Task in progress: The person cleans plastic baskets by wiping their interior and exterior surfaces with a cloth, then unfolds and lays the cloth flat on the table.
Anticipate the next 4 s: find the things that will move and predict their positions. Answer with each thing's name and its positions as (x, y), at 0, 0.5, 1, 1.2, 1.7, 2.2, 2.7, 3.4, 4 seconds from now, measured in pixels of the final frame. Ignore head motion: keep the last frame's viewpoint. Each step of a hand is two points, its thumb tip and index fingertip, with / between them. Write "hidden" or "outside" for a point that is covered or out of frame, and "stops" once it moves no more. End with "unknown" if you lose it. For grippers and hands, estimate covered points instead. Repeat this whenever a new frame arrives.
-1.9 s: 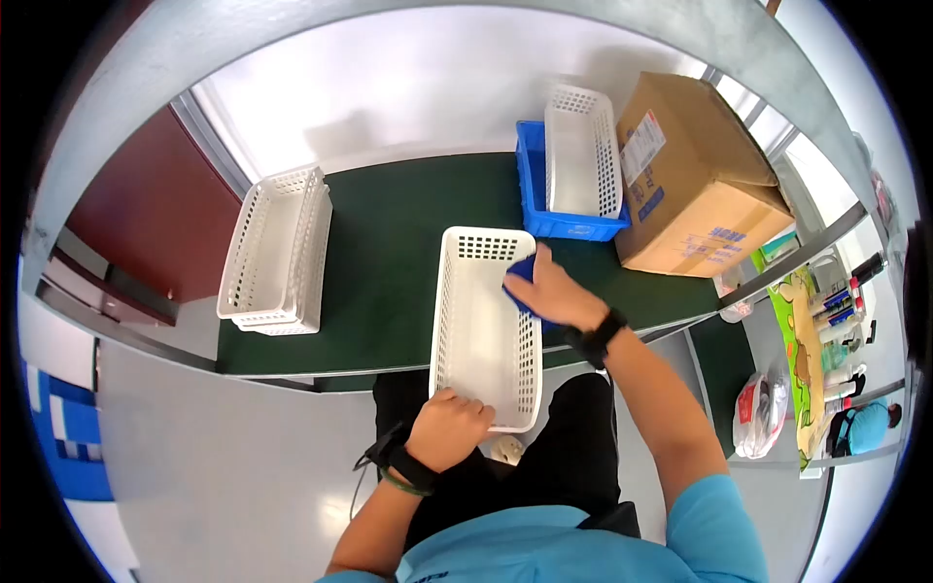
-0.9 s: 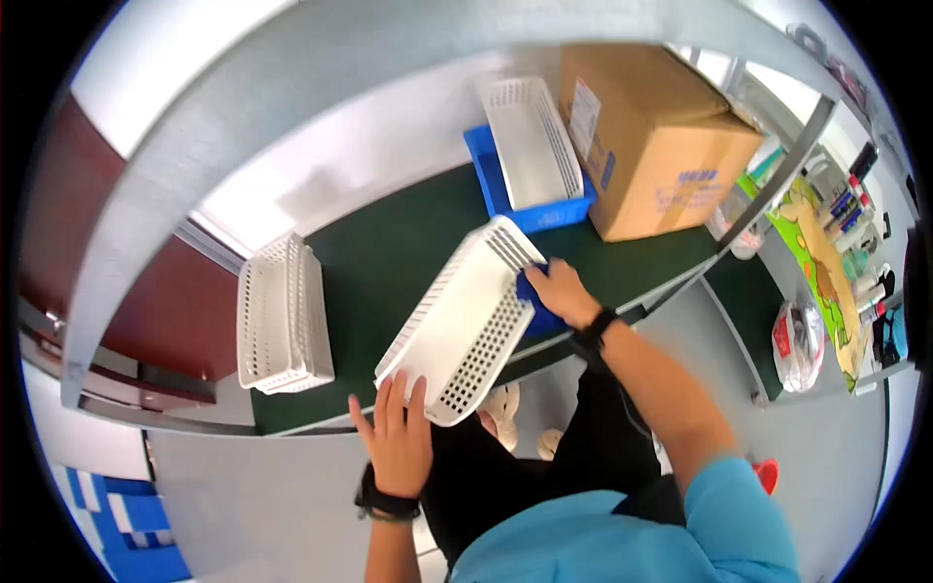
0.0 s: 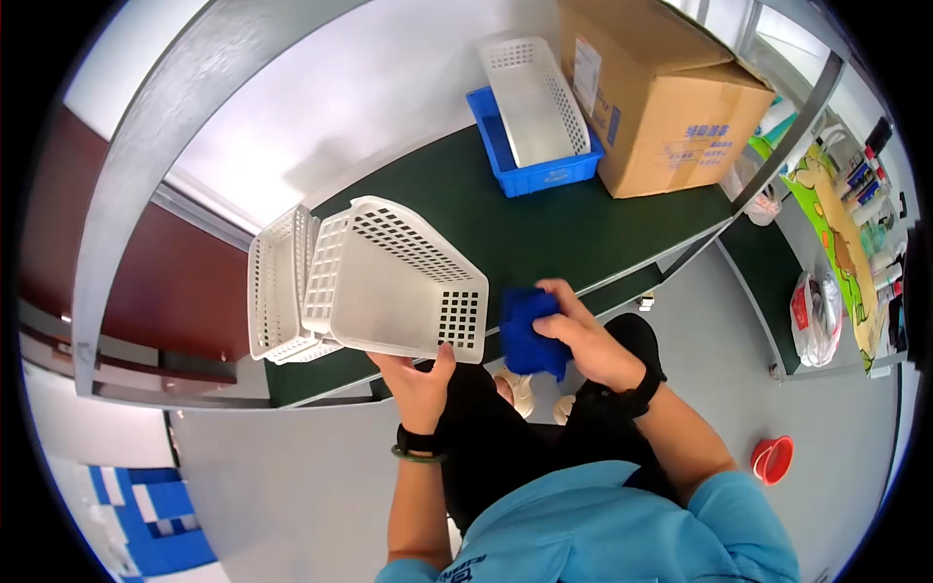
white perforated plastic basket: (394, 284) (425, 274) (428, 268) (426, 271) (433, 274) (440, 267) stops
blue cloth: (531, 332) (462, 334) (481, 311) (482, 309) (491, 291) (496, 295) (495, 300) (509, 297) (501, 299)
left hand: (446, 340)/(379, 314) (474, 347)/(443, 320) (487, 333)/(462, 312) (485, 331)/(448, 300) (496, 333)/(474, 313) (500, 334)/(469, 308) (491, 331)/(466, 301) (498, 337)/(480, 311) (497, 336)/(476, 310)
right hand: (529, 316)/(527, 288) (478, 353)/(468, 333) (488, 334)/(475, 314) (490, 329)/(480, 307) (503, 315)/(497, 299) (511, 312)/(504, 300) (500, 325)/(489, 307) (515, 315)/(511, 292) (503, 322)/(497, 306)

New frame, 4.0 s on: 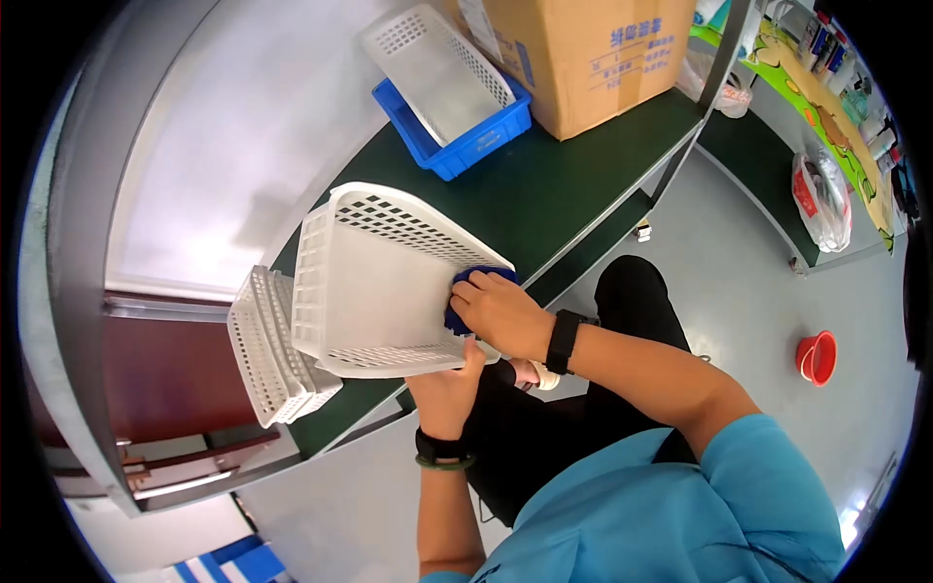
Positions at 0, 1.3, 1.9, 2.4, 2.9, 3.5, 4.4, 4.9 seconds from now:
white perforated plastic basket: (389, 284) (393, 320) (404, 305) (392, 305) (410, 321) (408, 320) (407, 323) (389, 343)
blue cloth: (468, 296) (522, 247) (426, 355) (426, 334) (383, 234) (381, 220) (385, 240) (507, 316)
left hand: (470, 341)/(440, 321) (517, 349)/(473, 322) (465, 376)/(448, 350) (451, 376)/(446, 357) (447, 375)/(454, 358) (448, 376)/(456, 363) (447, 377)/(455, 362) (438, 396)/(426, 377)
right hand: (478, 319)/(466, 305) (561, 207)/(511, 208) (449, 378)/(410, 343) (436, 354)/(409, 323) (393, 251)/(380, 221) (386, 230)/(377, 197) (395, 256)/(382, 224) (523, 278)/(478, 285)

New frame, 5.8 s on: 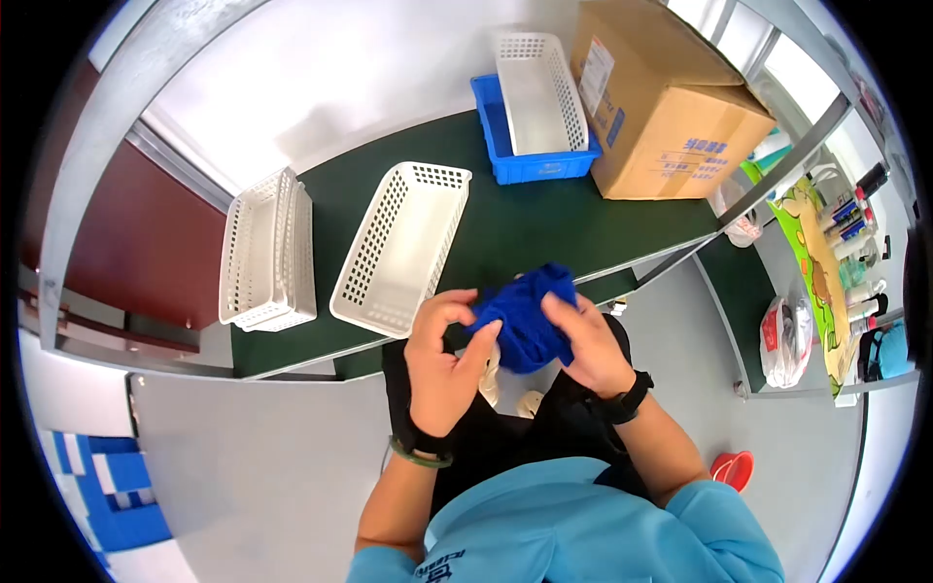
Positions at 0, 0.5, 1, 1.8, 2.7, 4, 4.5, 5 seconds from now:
blue cloth: (525, 318) (546, 299) (518, 312) (491, 332) (538, 231) (558, 266) (552, 282) (590, 213)
left hand: (491, 324)/(471, 312) (441, 338)/(432, 327) (467, 333)/(455, 319) (487, 307)/(479, 281) (392, 243)/(404, 217) (457, 295)/(472, 286) (475, 268)/(469, 252) (476, 229)/(479, 206)
right hand: (549, 292)/(524, 276) (614, 269)/(568, 236) (550, 342)/(543, 235) (495, 332)/(504, 253) (675, 153)/(666, 133) (664, 279)/(651, 264) (623, 239)/(622, 227) (701, 225)/(704, 204)

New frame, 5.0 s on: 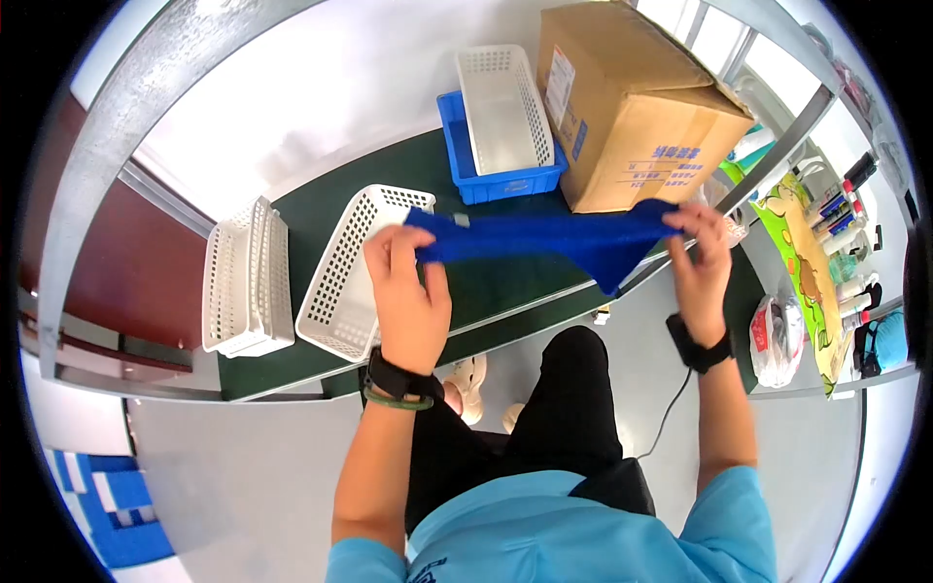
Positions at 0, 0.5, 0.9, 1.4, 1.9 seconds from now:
blue cloth: (542, 238) (542, 276) (549, 215) (524, 269) (522, 271)
left hand: (427, 261)/(428, 239) (428, 283)/(429, 265) (422, 261)/(424, 241) (458, 316)/(458, 291) (453, 298)/(449, 283)
right hand: (668, 239)/(669, 218) (647, 250)/(645, 240) (662, 250)/(663, 232) (616, 296)/(623, 281) (607, 302)/(607, 268)

